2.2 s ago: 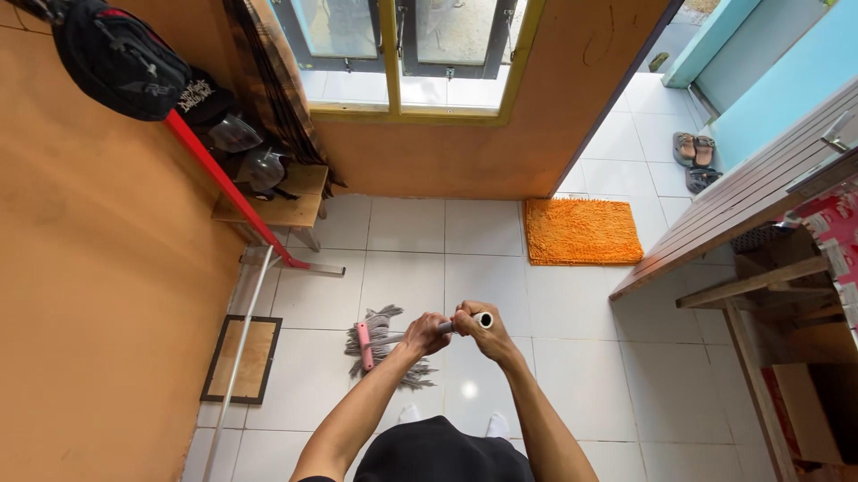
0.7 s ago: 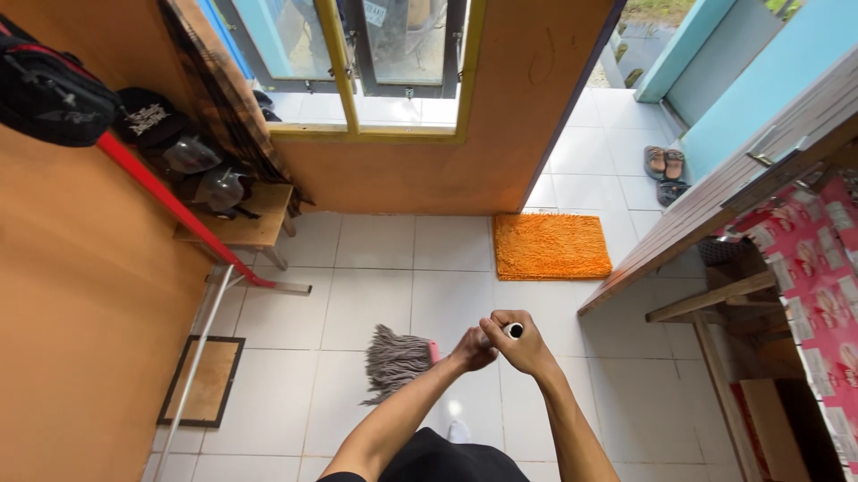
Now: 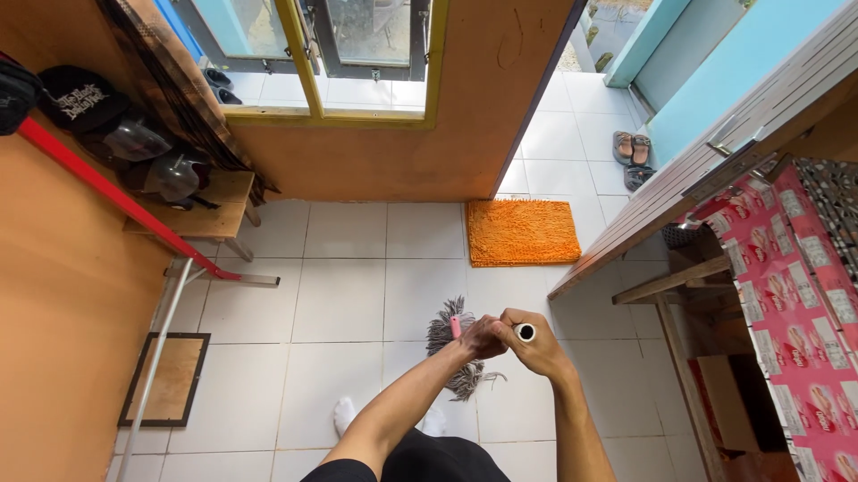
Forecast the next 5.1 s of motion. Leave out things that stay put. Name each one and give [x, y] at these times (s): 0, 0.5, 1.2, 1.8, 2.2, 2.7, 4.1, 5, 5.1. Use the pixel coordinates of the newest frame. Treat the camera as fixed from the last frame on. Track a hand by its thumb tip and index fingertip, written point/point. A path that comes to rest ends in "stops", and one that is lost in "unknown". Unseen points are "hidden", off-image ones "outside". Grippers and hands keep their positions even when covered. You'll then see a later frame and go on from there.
gray string mop with pink clamp: [456, 331] [325, 327] [206, 338] [261, 327] [362, 327] [456, 307] [213, 296] [348, 286] [377, 284]
left hand: [503, 337]/[500, 338] [408, 312]/[416, 316] [316, 335]/[321, 332] [361, 319]/[360, 321] [445, 313]/[442, 319] [511, 315]/[506, 317] [306, 298]/[309, 299] [416, 278]/[429, 279] [440, 279]/[450, 278]
right hand: [493, 325]/[507, 340] [405, 298]/[415, 313] [315, 311]/[327, 329] [360, 288]/[373, 308] [444, 282]/[459, 305] [477, 286]/[489, 303] [300, 266]/[308, 283] [405, 243]/[423, 261] [429, 240]/[440, 258]

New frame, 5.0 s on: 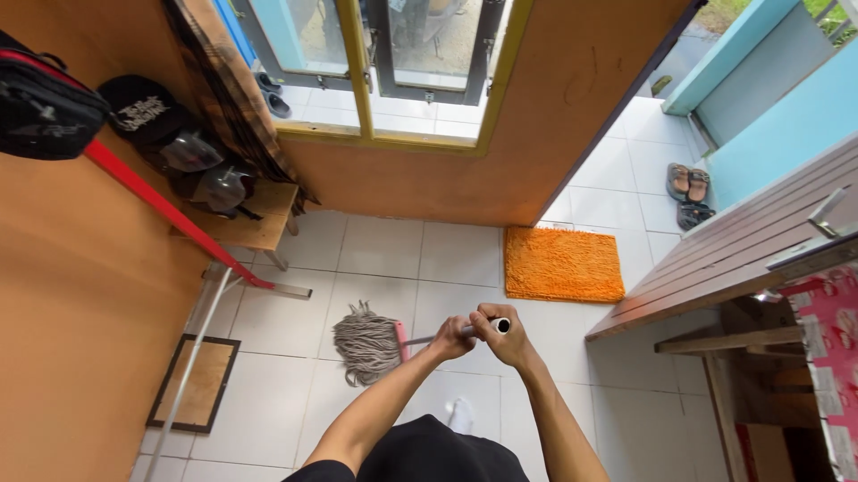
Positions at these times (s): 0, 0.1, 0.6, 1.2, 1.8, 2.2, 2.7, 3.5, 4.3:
gray string mop with pink clamp: [399, 343] [430, 343] [505, 329] [409, 313] [276, 300] [280, 299] [369, 295] [505, 284] [373, 240]
left hand: [467, 333]/[480, 335] [492, 335]/[502, 336] [562, 345]/[565, 338] [483, 316]/[490, 320] [364, 313]/[369, 314] [373, 311]/[377, 311] [446, 290]/[452, 292] [551, 303]/[550, 300] [438, 260]/[440, 261]
right hand: [471, 313]/[488, 333] [498, 312]/[508, 332] [556, 316]/[565, 334] [496, 295]/[504, 310] [370, 290]/[375, 306] [377, 288]/[383, 304] [451, 262]/[460, 280] [546, 257]/[550, 268] [440, 229]/[446, 246]

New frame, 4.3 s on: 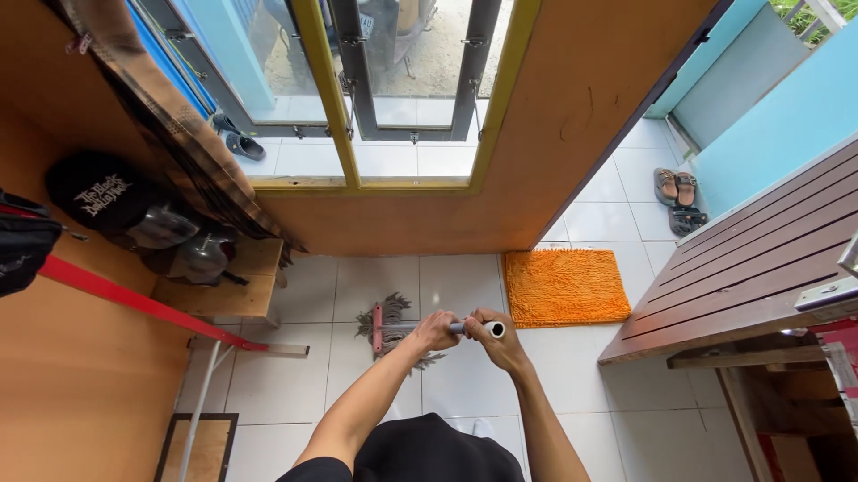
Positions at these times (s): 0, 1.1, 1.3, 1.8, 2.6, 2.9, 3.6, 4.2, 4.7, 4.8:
gray string mop with pink clamp: [389, 329] [357, 317] [378, 312] [482, 308] [478, 283] [394, 268] [340, 274] [447, 242] [512, 232] [505, 231]
left hand: [459, 333]/[461, 332] [435, 313]/[438, 316] [458, 306]/[456, 309] [547, 304]/[548, 308] [543, 292]/[542, 295] [467, 279]/[470, 277] [426, 277]/[424, 278] [511, 250]/[518, 251] [565, 254]/[565, 247] [553, 255]/[550, 254]
right hand: [466, 320]/[474, 335] [446, 297]/[455, 313] [471, 288]/[482, 305] [570, 278]/[584, 295] [560, 265]/[569, 278] [481, 249]/[490, 263] [432, 253]/[440, 268] [521, 210]/[531, 227] [556, 212]/[562, 227] [558, 211]/[562, 227]

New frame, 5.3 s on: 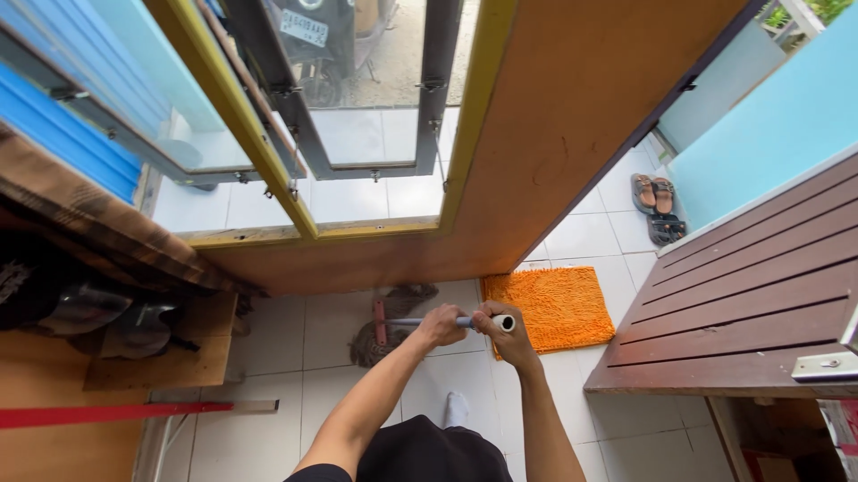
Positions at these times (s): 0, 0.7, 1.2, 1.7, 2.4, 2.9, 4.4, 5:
gray string mop with pink clamp: [390, 323] [295, 334] [363, 342] [484, 328] [362, 350] [242, 375] [478, 388] [305, 417]
left hand: [465, 326]/[468, 327] [388, 336]/[390, 337] [447, 328]/[459, 329] [544, 335]/[548, 322] [441, 338]/[449, 340] [351, 361]/[351, 363] [536, 376]/[536, 372] [400, 390]/[403, 385]
right hand: [474, 315]/[481, 329] [396, 323]/[404, 339] [460, 311]/[473, 330] [529, 315]/[544, 334] [447, 328]/[456, 340] [353, 357]/[361, 372] [549, 377]/[562, 391] [407, 393]/[414, 407]

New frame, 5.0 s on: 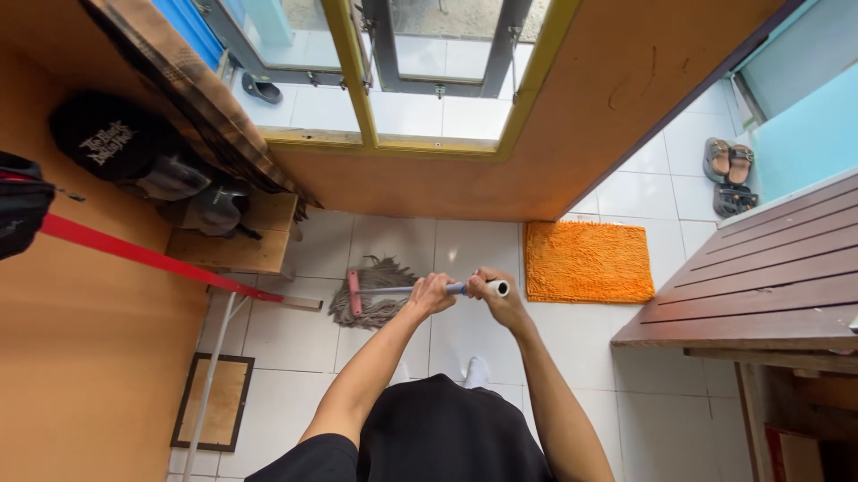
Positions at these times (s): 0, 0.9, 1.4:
gray string mop with pink clamp: [367, 292] [374, 310] [515, 337]
left hand: [452, 290]/[454, 288] [464, 316]/[470, 317] [587, 332]/[596, 336]
right hand: [471, 278]/[475, 293] [492, 307]/[499, 326] [620, 331]/[634, 356]

